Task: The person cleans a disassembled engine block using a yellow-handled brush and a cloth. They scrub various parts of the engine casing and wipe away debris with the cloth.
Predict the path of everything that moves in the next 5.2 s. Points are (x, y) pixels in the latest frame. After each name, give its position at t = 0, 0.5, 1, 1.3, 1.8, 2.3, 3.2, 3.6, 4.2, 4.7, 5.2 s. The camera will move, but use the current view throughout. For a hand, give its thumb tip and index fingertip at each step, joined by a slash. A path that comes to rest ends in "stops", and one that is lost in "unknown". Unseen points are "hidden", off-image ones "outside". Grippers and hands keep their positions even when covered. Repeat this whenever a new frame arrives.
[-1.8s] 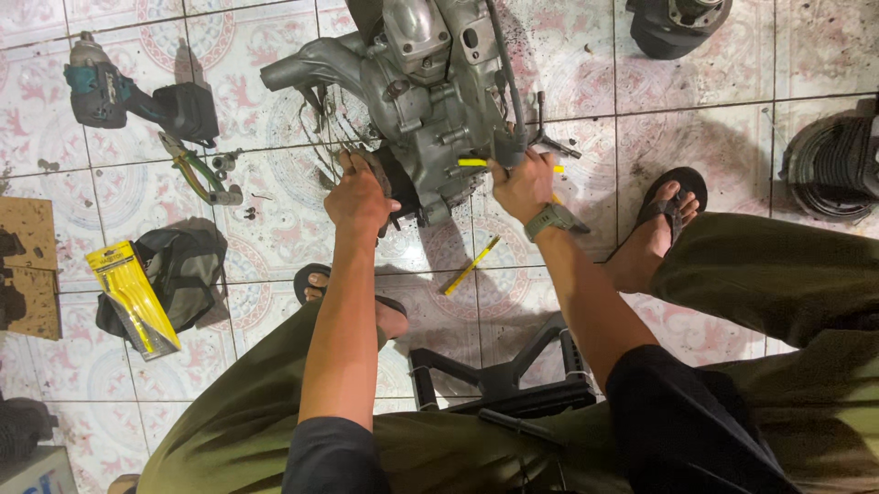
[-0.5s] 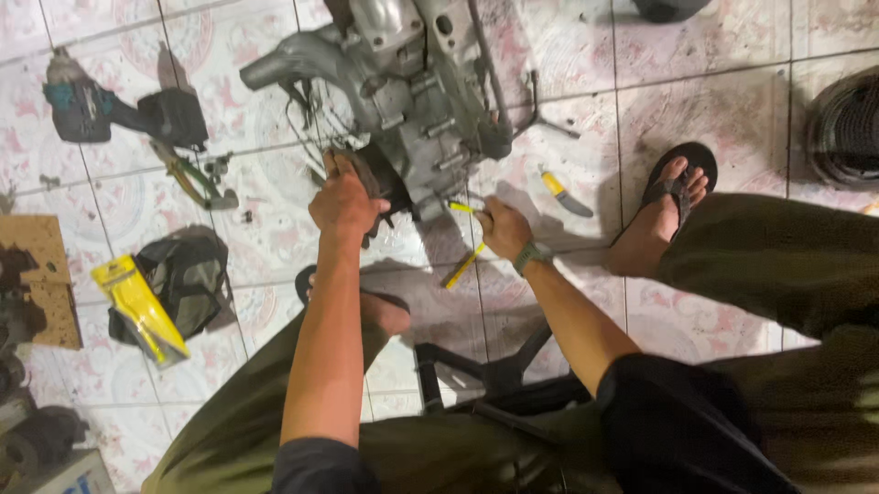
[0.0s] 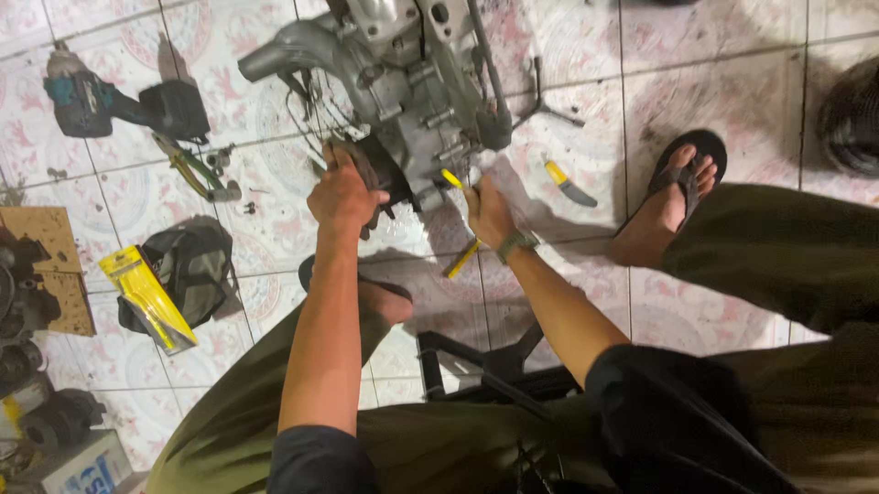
slim yellow brush: (467, 195) (461, 212) (478, 219) (493, 179) (523, 142) (518, 147) (556, 136) (554, 133) (547, 144) (550, 154) (518, 170)
right hand: (468, 194)/(474, 198) (457, 208)/(466, 210) (475, 212)/(481, 216) (478, 176)/(492, 177) (497, 150)/(509, 143) (493, 147)/(505, 126) (515, 138)/(531, 126) (511, 137)/(526, 119) (507, 148)/(519, 131) (515, 149)/(530, 150) (496, 169)/(510, 165)

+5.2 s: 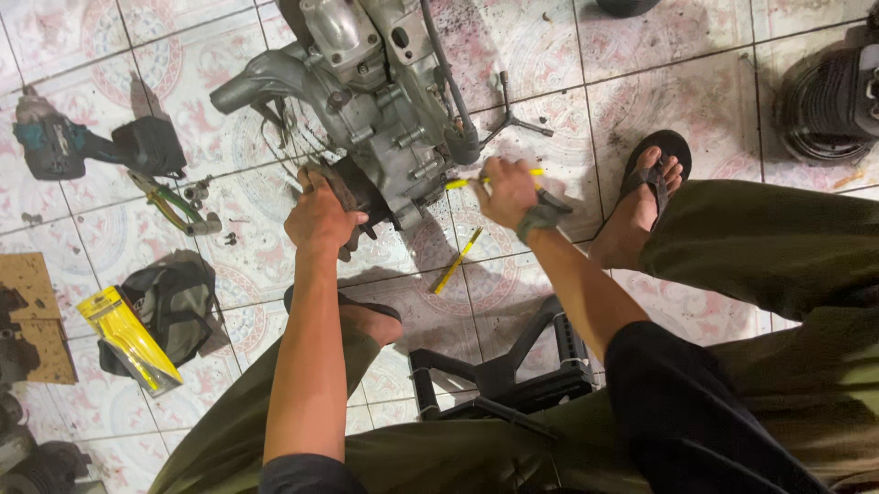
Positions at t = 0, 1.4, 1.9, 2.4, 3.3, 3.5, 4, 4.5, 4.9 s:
slim yellow brush: (494, 178) (469, 192) (470, 183) (448, 207) (440, 208) (453, 206) (466, 191) (468, 191) (459, 187)
right hand: (473, 179)/(486, 174) (463, 180)/(459, 184) (467, 173)/(463, 180) (450, 193)/(448, 196) (442, 198)/(442, 201) (454, 191)/(450, 196) (461, 182)/(459, 189) stops

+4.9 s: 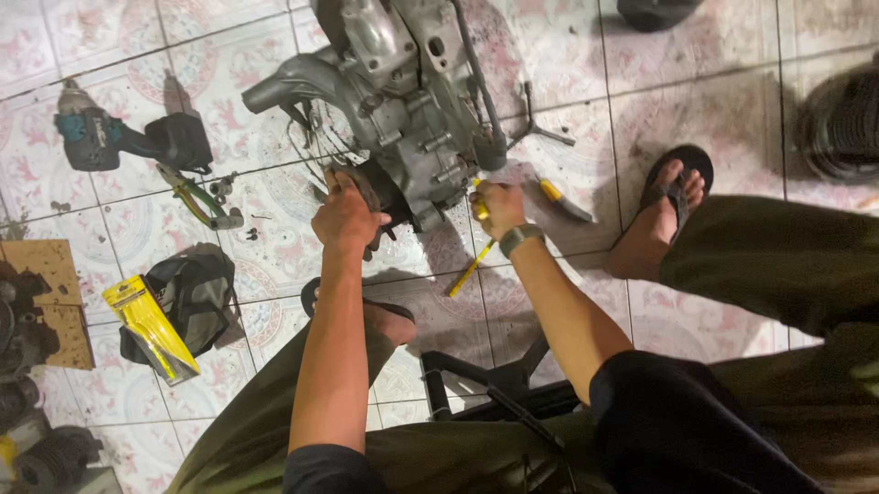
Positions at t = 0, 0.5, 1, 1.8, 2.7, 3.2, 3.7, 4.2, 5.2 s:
slim yellow brush: (479, 202) (464, 220) (459, 220) (519, 233) (522, 261) stops
brush with curved yellow and black handle: (562, 200) (562, 200) (562, 200) (562, 200) (519, 208) (486, 201) stops
right hand: (477, 197)/(476, 203) (466, 202)/(463, 206) (466, 206)/(465, 207) (519, 238)/(525, 231) (504, 217)/(507, 197) (467, 200)/(481, 196) (466, 203)/(481, 196) (465, 198)/(479, 188) (466, 203)/(481, 196)

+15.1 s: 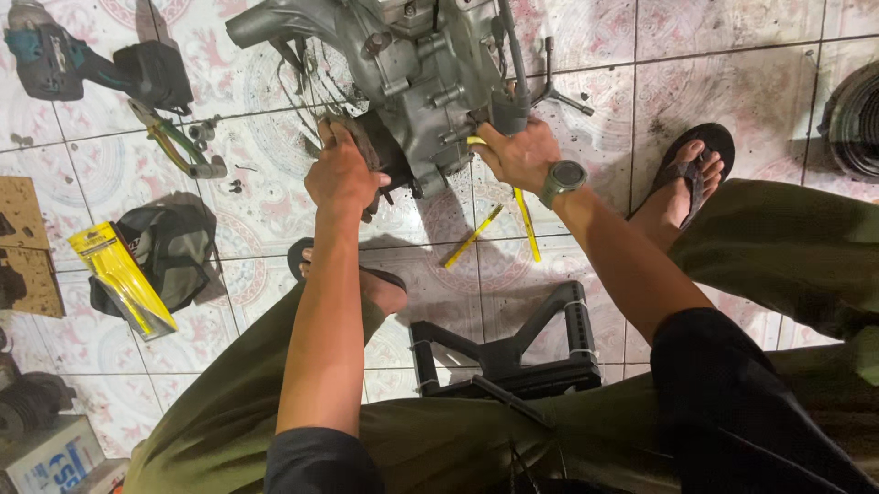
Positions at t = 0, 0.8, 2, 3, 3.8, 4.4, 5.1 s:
right hand: (474, 148)/(487, 141) (480, 154)/(487, 146) (479, 158)/(485, 154) stops

